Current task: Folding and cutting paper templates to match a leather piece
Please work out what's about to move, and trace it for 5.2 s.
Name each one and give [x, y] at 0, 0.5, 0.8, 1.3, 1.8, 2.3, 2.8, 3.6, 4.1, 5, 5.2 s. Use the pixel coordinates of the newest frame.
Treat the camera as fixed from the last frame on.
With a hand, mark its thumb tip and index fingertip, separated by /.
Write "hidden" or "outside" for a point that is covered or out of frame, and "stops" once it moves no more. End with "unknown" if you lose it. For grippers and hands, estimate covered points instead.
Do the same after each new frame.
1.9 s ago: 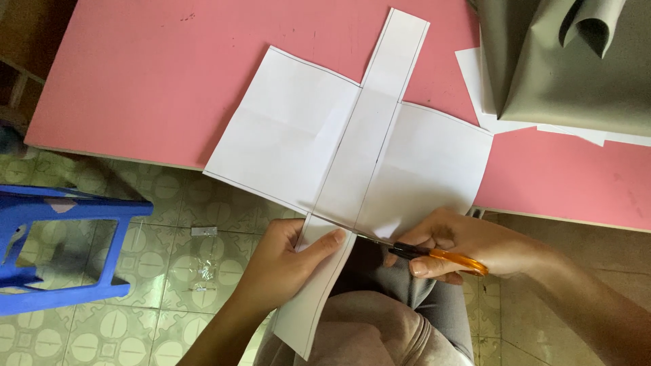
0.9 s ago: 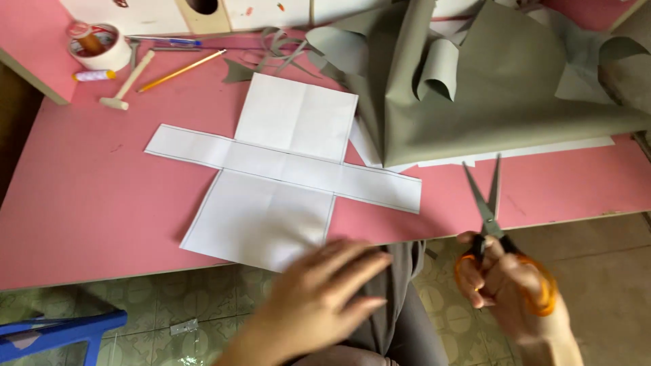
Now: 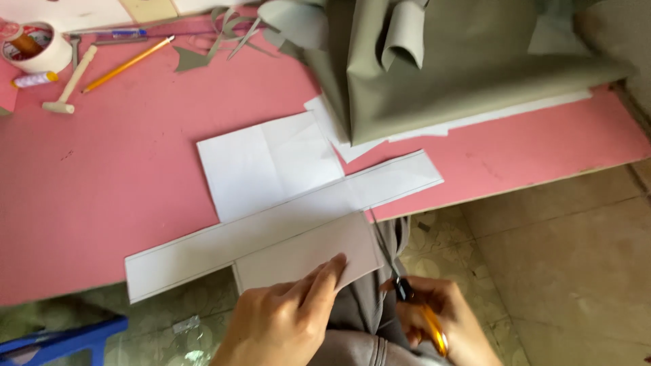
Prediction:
cross-shaped paper template with grey-green leather backing: [291, 217] [289, 231] [286, 233] [283, 234] [283, 233] [282, 233] [281, 233] [262, 169] [302, 155] [315, 181] [329, 198]
orange-handled scissors: [404, 288] [392, 278] [388, 268] [388, 271] [388, 271] [381, 255] [378, 255] [422, 285] [443, 254] [397, 319] [415, 306]
left hand: [322, 281]/[337, 256] [329, 302]/[349, 286] [336, 303]/[347, 293] [331, 301]/[344, 297] [330, 299]/[342, 298] [323, 303]/[340, 297] [322, 304]/[338, 299] [237, 261]/[247, 271] [391, 196]/[378, 151] [302, 273]/[300, 252] [308, 277]/[296, 296]
right hand: [393, 304]/[379, 291] [384, 292]/[371, 287] [379, 287]/[357, 275] [375, 283]/[355, 272] [369, 281]/[354, 272] [374, 280]/[351, 259] [376, 284]/[348, 265] [428, 313]/[392, 285] [443, 272]/[416, 252] [402, 351]/[386, 330] [414, 343]/[416, 318]

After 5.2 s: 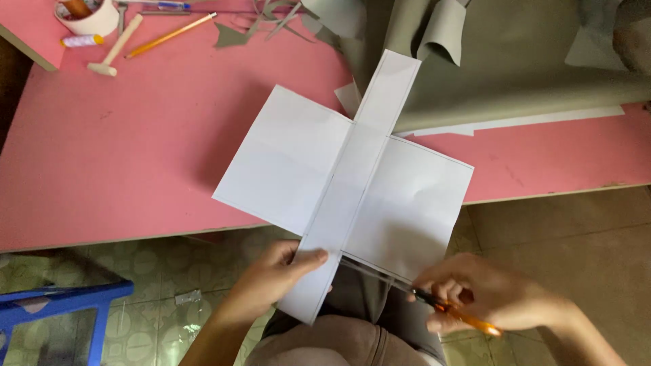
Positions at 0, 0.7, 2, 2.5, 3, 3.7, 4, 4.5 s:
cross-shaped paper template with grey-green leather backing: [352, 183] [348, 191] [341, 194] [340, 193] [283, 154] [330, 163] [334, 187] [323, 186]
orange-handled scissors: [425, 296] [389, 274] [376, 275] [375, 275] [454, 266] [491, 237] [520, 218] [489, 243]
left hand: [324, 256]/[310, 272] [331, 263]/[331, 273] [327, 266]/[326, 279] [327, 265]/[328, 276] [289, 213]/[313, 197] [325, 130]/[298, 74] [316, 169]/[300, 129] [283, 164]/[277, 159]
right hand: [421, 330]/[425, 308] [390, 287]/[386, 300] [380, 292]/[371, 301] [381, 287]/[370, 304] [484, 299]/[426, 285] [460, 243]/[469, 227] [477, 217]/[504, 204] [466, 246]/[459, 236]

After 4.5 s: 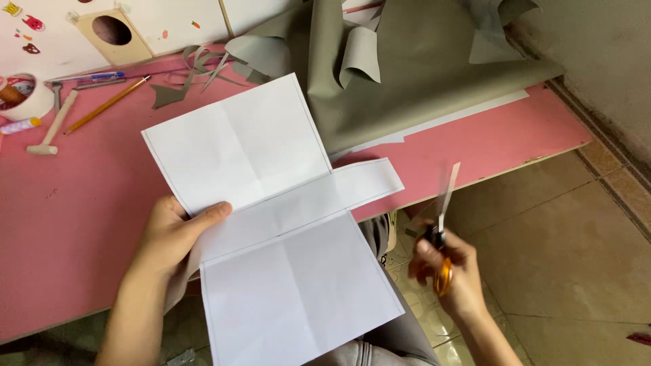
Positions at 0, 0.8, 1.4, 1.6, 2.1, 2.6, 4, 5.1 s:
cross-shaped paper template with grey-green leather backing: [276, 218] [290, 228] [292, 228] [293, 227] [286, 221] [246, 169] [256, 187] [255, 184]
orange-handled scissors: [438, 236] [388, 261] [375, 235] [375, 235] [384, 257] [413, 131] [402, 123] [402, 123]
left hand: [231, 205]/[226, 202] [241, 218]/[228, 229] [242, 219]/[215, 237] [243, 219]/[211, 241] [235, 212]/[225, 218] [205, 161]/[149, 111] [242, 174]/[226, 167] [241, 169]/[232, 166]
right hand: [418, 243]/[413, 235] [367, 286]/[360, 253] [370, 282]/[361, 251] [372, 282]/[361, 250] [369, 279]/[356, 256] [406, 145]/[423, 123] [232, 267]/[259, 213] [238, 258]/[264, 209]

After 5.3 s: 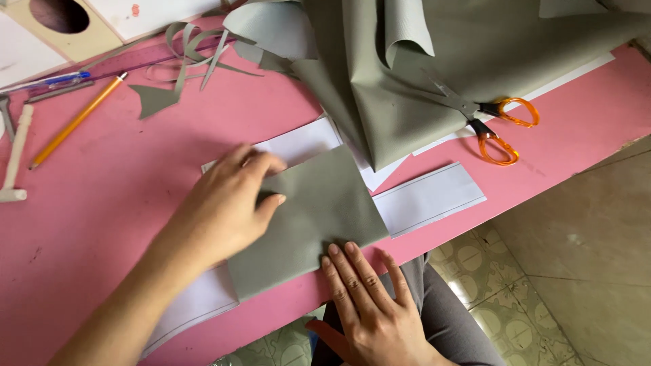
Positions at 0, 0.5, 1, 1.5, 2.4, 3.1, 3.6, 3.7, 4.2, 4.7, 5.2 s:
cross-shaped paper template with grey-green leather backing: [303, 219] [299, 214] [298, 217] [298, 217] [294, 219] [286, 218] [290, 221] [290, 219] [289, 220] [290, 214] [288, 210]
left hand: [277, 201]/[278, 171] [338, 264]/[356, 241] [334, 256]/[363, 241] [336, 258]/[361, 245] [295, 244]/[306, 220] [247, 217]/[227, 208] [249, 210]/[228, 219] [246, 207]/[229, 215] [248, 204]/[231, 209] [274, 240]/[296, 207] [273, 239]/[294, 204]
right hand: [302, 322]/[324, 258] [332, 310]/[356, 257] [317, 321]/[355, 253] [316, 319]/[367, 248] outside/[266, 304] outside/[256, 293] outside/[243, 290] outside/[242, 286] outside/[242, 282] outside/[258, 276] [269, 355]/[292, 249]

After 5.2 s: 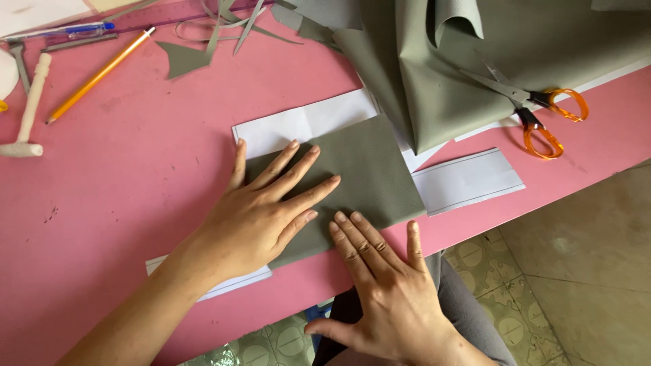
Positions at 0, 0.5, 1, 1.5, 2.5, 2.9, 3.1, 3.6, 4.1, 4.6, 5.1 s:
cross-shaped paper template with grey-green leather backing: [331, 186] [331, 191] [334, 199] [336, 193] [337, 195] [335, 190] [335, 191] [336, 191] [350, 236] [347, 237] [346, 230]
left hand: [311, 216]/[336, 180] [313, 216]/[339, 181] [328, 231]/[355, 187] [325, 226]/[351, 183] [324, 197]/[351, 185] [386, 271]/[416, 242] [389, 266]/[416, 218] [342, 199]/[320, 141] outside [284, 318]/[287, 286] [290, 288]/[282, 286]
right hand: [303, 333]/[334, 226] [349, 292]/[410, 196] [303, 358]/[336, 236] outside/[287, 262] outside/[279, 272] [282, 364]/[299, 281] outside/[302, 276] [372, 289]/[398, 224] [452, 271]/[434, 236] [460, 262]/[421, 236] [434, 241]/[431, 226]

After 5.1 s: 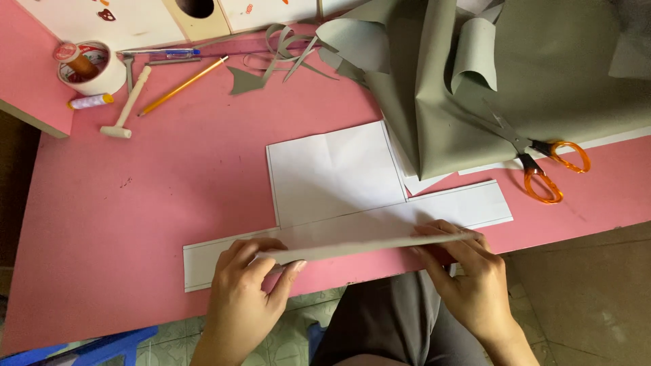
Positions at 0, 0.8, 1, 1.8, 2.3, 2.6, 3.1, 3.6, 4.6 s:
cross-shaped paper template with grey-green leather backing: [348, 230] [368, 272] [377, 266] [321, 207] [318, 216] [308, 189] [311, 184] [309, 185] [318, 204]
left hand: [293, 268]/[287, 265] [322, 200]/[292, 155] [301, 207]/[260, 213] unknown
right hand: [424, 254]/[422, 240] [444, 276]/[439, 269] [460, 276]/[465, 266] [416, 244]/[396, 208] [401, 244]/[388, 185] [396, 211]/[395, 187] [306, 299]/[326, 238] [305, 294]/[330, 229] [390, 223]/[391, 218]

